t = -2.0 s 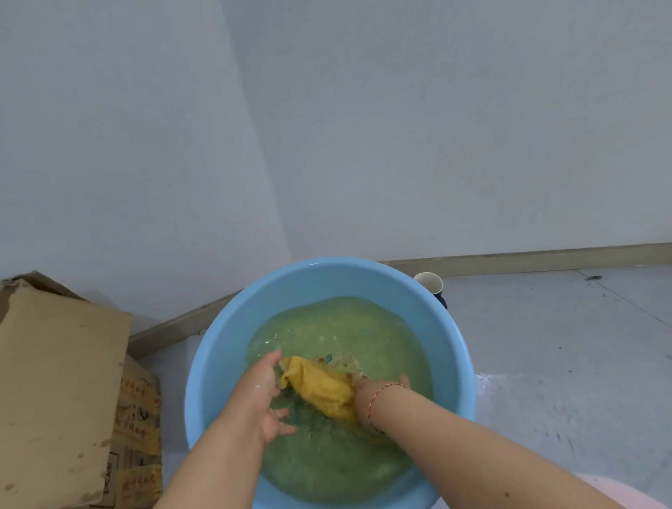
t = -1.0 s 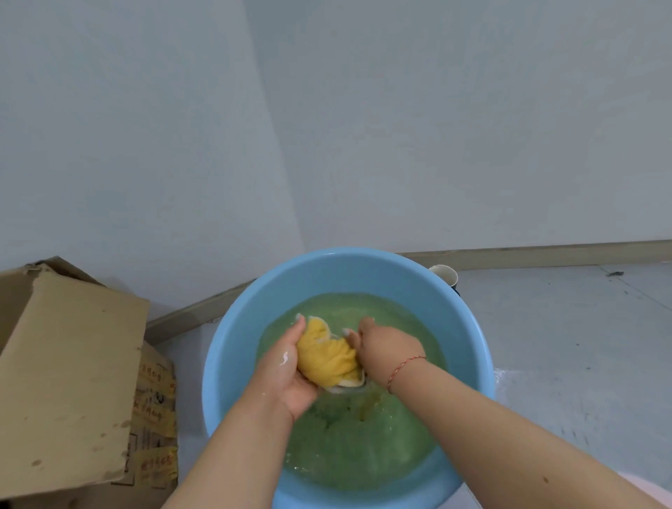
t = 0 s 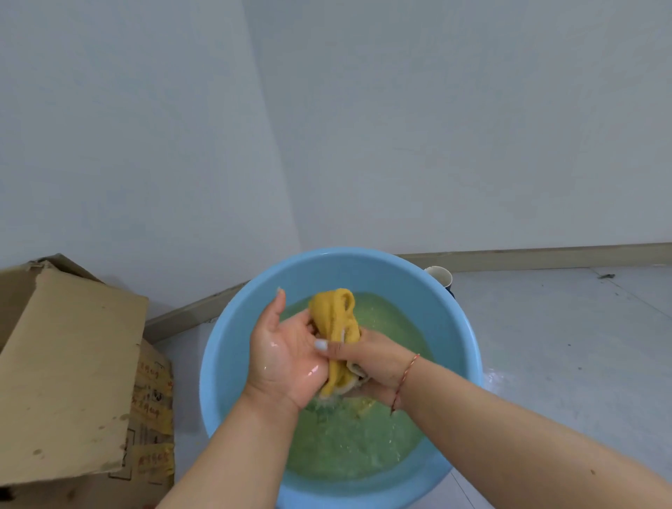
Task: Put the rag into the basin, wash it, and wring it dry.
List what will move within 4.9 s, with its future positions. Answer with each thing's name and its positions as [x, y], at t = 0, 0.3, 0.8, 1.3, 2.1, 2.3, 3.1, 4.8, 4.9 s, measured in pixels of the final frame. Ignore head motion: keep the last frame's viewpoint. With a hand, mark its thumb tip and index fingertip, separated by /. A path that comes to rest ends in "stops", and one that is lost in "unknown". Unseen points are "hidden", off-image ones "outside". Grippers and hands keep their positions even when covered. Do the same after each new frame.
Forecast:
yellow rag with white trim: [337, 338] [346, 332] [372, 376] [362, 377] [351, 346] [343, 340] [357, 355] [349, 372] [348, 373]
left hand: [295, 289]/[346, 301] [303, 353]/[307, 290] [341, 383]/[372, 321] [355, 405]/[352, 399] [314, 272]/[328, 282] [322, 261]/[372, 237] [340, 314]/[342, 319] unknown
right hand: [309, 348]/[307, 345] [338, 334]/[319, 351] [367, 397]/[374, 398] [373, 375]/[352, 350] [327, 360]/[330, 376] unknown

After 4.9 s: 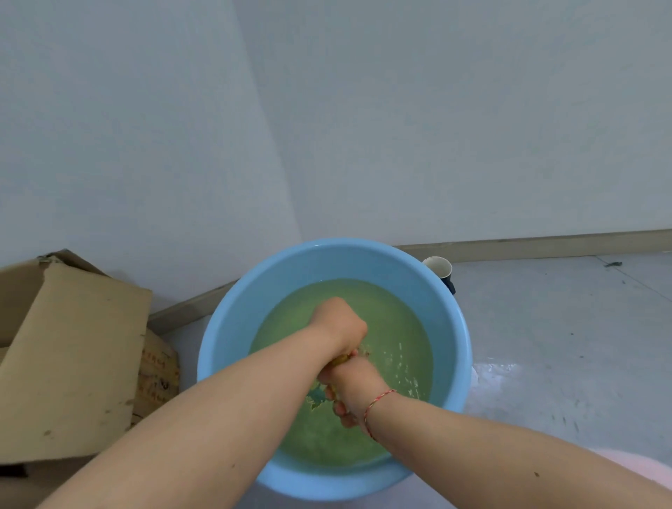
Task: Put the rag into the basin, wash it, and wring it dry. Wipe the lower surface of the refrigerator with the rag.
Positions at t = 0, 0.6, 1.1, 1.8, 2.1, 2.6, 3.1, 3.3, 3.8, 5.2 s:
yellow rag with white trim: [340, 360] [343, 302] [332, 298] [355, 317] [372, 283] [355, 312] [369, 260] [396, 235] hidden hidden
left hand: [352, 322]/[355, 326] [336, 269]/[334, 282] [304, 265]/[313, 276] [355, 271]/[356, 276] [382, 309]/[371, 251] [344, 253]/[358, 262] [351, 241]/[332, 211] [373, 212]/[362, 199] unknown
right hand: [321, 379]/[325, 371] [336, 322]/[348, 296] [379, 244]/[348, 272] [374, 248]/[371, 259] [401, 224]/[381, 231] [369, 264]/[363, 246] [390, 256]/[403, 207] [436, 223]/[432, 205] unknown

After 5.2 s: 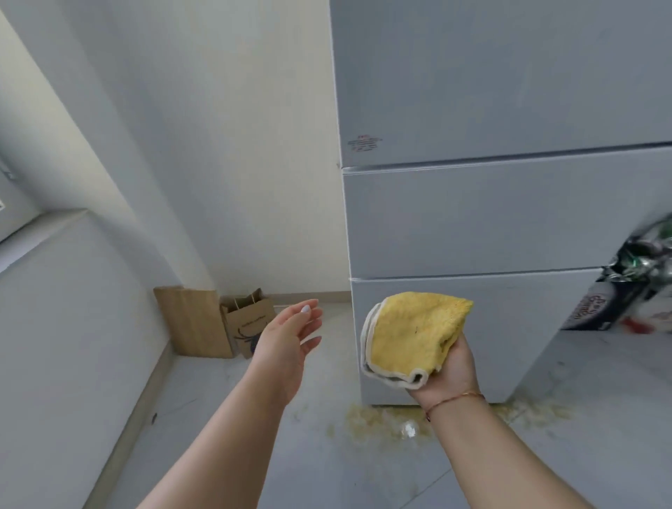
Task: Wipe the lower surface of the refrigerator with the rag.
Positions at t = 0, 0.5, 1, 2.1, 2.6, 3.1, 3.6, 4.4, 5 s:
yellow rag with white trim: [412, 338] [531, 309] [507, 287] [397, 311] [452, 299] [377, 300] [478, 294] [527, 298] [508, 313]
left hand: [306, 310]/[316, 303] [367, 287]/[359, 286] [366, 302]/[374, 292] [354, 313]/[364, 319] [358, 315]/[366, 316] [358, 316]/[362, 313] [438, 312]/[437, 292] [456, 313]/[452, 288] [464, 335]/[466, 315]
right hand: [441, 311]/[403, 309] [559, 285]/[530, 284] [520, 286]/[524, 270] [389, 320]/[380, 309] [427, 302]/[445, 283] [371, 318]/[358, 303] [454, 301]/[460, 279] [502, 299]/[524, 279] [493, 308]/[518, 297]

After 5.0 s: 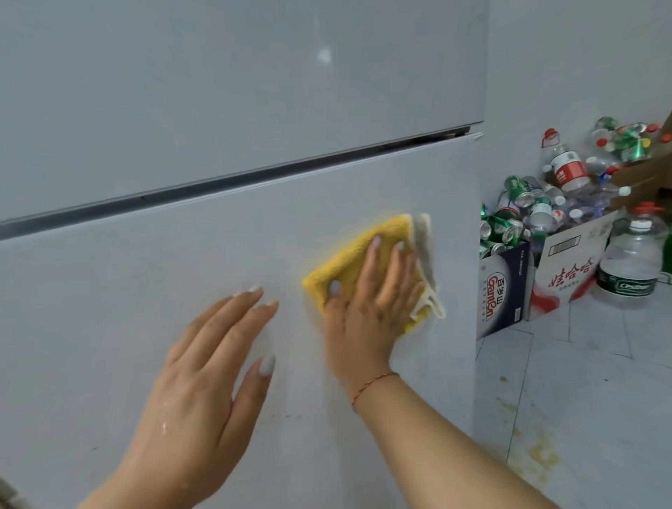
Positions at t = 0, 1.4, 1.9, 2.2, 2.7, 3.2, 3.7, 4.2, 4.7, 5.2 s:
yellow rag with white trim: [373, 275] [98, 374] [230, 378] [97, 363] [204, 434] [413, 338] [377, 341] [438, 372] [237, 457] outside
left hand: [269, 351]/[272, 300] outside outside outside outside outside [221, 454]/[249, 486] [206, 488]/outside outside outside
right hand: [339, 273]/[379, 237] [68, 428]/[13, 381] [199, 416]/[166, 370] [62, 428]/outside [199, 472]/[148, 460] [384, 354]/[412, 314] [339, 362]/[360, 317] [423, 359]/[453, 341] [197, 481]/[206, 436] outside

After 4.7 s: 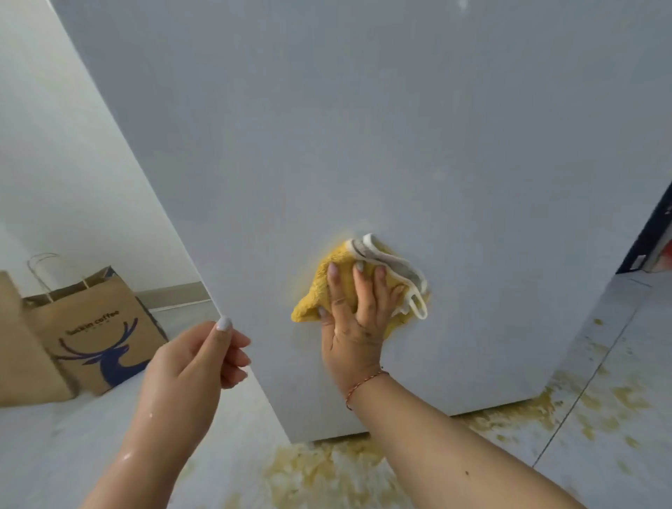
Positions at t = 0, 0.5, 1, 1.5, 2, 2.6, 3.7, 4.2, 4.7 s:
yellow rag with white trim: [357, 285] [222, 406] [319, 385] [373, 406] [348, 427] [358, 425] [369, 422] [408, 416] [509, 317]
left hand: [225, 318]/[249, 347] [136, 328]/[170, 353] [245, 321]/[259, 342] [369, 342]/[360, 332] [375, 343]/[362, 351] [325, 334]/[336, 356] [356, 409]/[325, 372] [354, 347]/[351, 346] [333, 329]/[339, 318]
right hand: [319, 297]/[333, 260] [215, 372]/[204, 387] [338, 328]/[319, 351] [362, 321]/[333, 345] [363, 406]/[367, 369] [395, 342]/[406, 405] [392, 406]/[393, 366] [375, 395]/[379, 426] [463, 305]/[458, 281]

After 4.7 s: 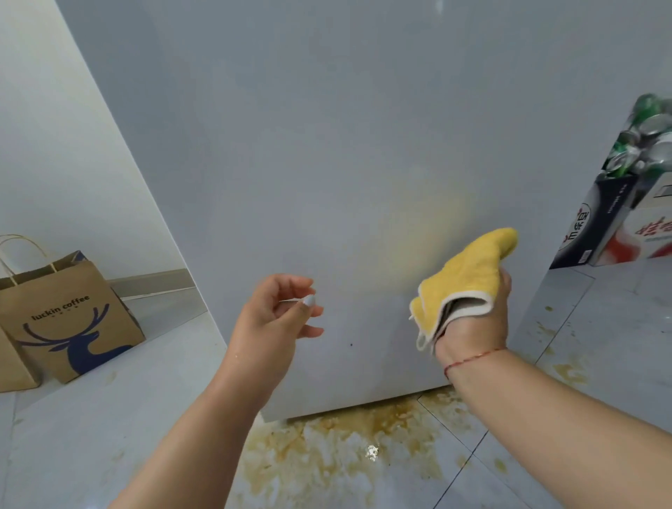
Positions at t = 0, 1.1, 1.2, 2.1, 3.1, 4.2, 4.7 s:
yellow rag with white trim: [462, 289] [362, 299] [395, 290] [300, 330] [287, 354] [297, 451] [294, 440]
left hand: [307, 296]/[313, 285] [261, 312]/[272, 320] [264, 316]/[274, 323] [203, 340]/[215, 344] [248, 344]/[267, 339] [275, 434]/[276, 436] [272, 438]/[273, 437]
right hand: [424, 278]/[420, 258] [351, 318]/[340, 297] [372, 312]/[373, 284] [270, 312]/[332, 318] [352, 329]/[325, 336] [317, 458]/[313, 440] [314, 435]/[311, 430]

